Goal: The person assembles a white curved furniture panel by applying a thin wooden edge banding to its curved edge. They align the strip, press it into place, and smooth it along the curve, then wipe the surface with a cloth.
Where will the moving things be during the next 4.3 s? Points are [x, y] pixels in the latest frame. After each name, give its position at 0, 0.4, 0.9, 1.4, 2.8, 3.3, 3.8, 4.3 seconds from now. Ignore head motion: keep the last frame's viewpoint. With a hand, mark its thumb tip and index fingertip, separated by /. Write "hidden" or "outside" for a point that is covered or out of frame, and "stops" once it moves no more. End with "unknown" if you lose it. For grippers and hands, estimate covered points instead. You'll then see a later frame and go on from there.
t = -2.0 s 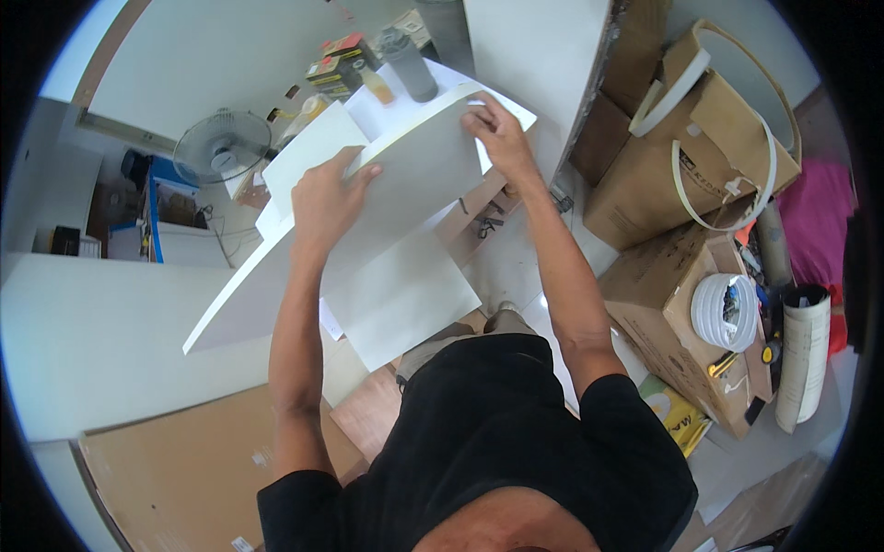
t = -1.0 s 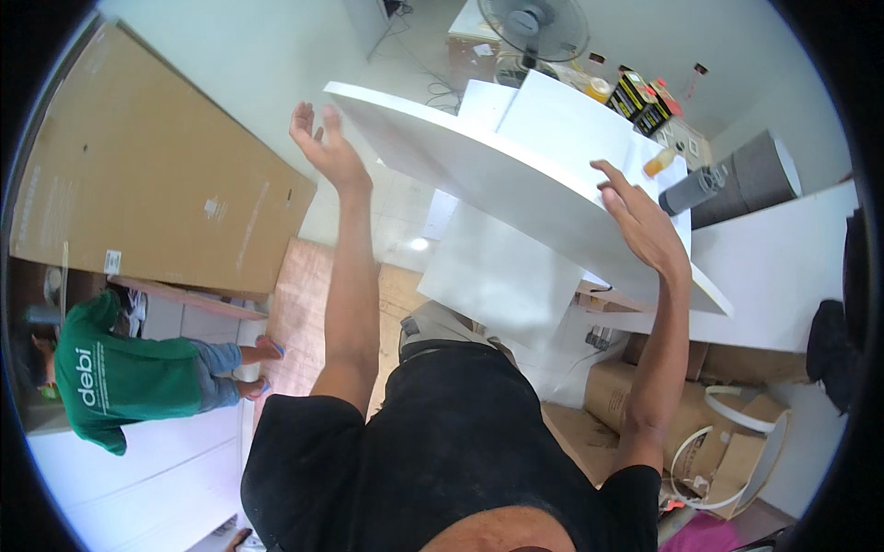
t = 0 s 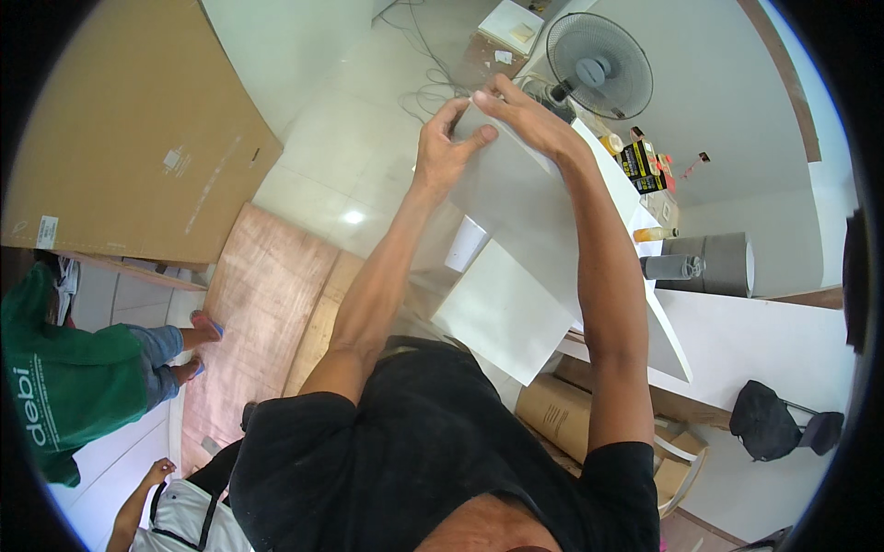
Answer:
white laminated wooden panel: [539, 221] [535, 222] [520, 202] [540, 240] [617, 315] [628, 310] [624, 303] [601, 296]
left hand: [498, 133]/[484, 108] [496, 136]/[489, 113] [441, 185]/[434, 169] [434, 198]/[422, 187] [501, 114]/[485, 103] [632, 307]/[662, 282] [510, 175]/[535, 106] [388, 134]/[393, 125]
right hand: [477, 98]/[488, 99] [486, 98]/[495, 94] [531, 212]/[546, 196] [659, 328]/[656, 323] [669, 281]/[676, 274] [662, 264]/[666, 267] [675, 269]/[684, 272] [651, 364]/[651, 354]

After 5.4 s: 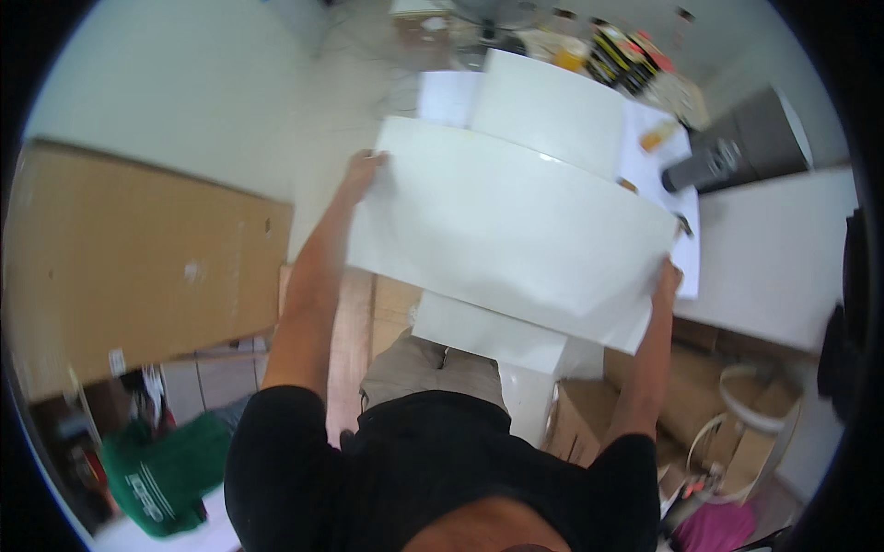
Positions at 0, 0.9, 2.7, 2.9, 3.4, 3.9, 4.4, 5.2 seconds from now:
left hand: [380, 153]/[375, 158] [287, 308]/[295, 303] [246, 353]/[250, 356] [288, 403]/[294, 402] [373, 433]/[374, 434] [348, 431]/[355, 427] [335, 425]/[339, 419] [319, 425]/[321, 421]
right hand: [663, 251]/[659, 257] [304, 308]/[302, 296] [250, 334]/[235, 332] [225, 353]/[220, 353] [97, 430]/[95, 428] [101, 432]/[101, 430] [93, 435]/[89, 431] [72, 437]/[70, 436]

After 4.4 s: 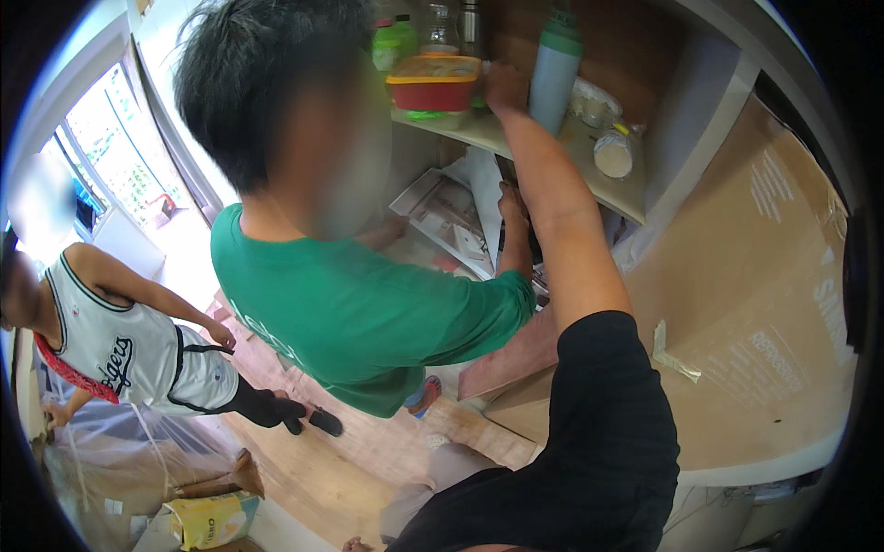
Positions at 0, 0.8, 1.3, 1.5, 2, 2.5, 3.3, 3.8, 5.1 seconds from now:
white cloth: hidden [512, 34] [588, 278] [481, 490] outside outside outside outside outside
left hand: [359, 530]/[363, 529] [363, 511]/[366, 509] [379, 473]/[382, 466] [384, 475]/[421, 469] [431, 533]/[444, 536] outside outside outside outside
right hand: [489, 76]/[498, 71] [523, 39]/[525, 32] [639, 325]/[650, 286] [485, 514]/[498, 495] outside outside outside outside outside

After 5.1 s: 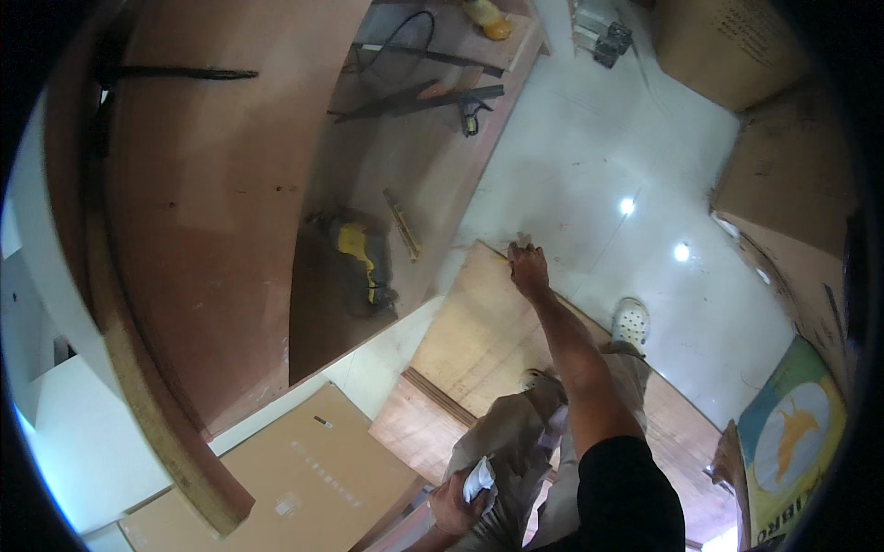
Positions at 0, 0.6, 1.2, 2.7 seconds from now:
white cloth: [479, 482] [516, 469] [542, 500] [77, 131]
yellow pencil: [522, 241] [701, 509] hidden hidden
left hand: [486, 490]/[470, 468] [525, 476]/[515, 446] [559, 512]/[554, 439] [72, 134]/[92, 133]
right hand: [513, 267]/[506, 252] [659, 426]/[661, 416] unknown

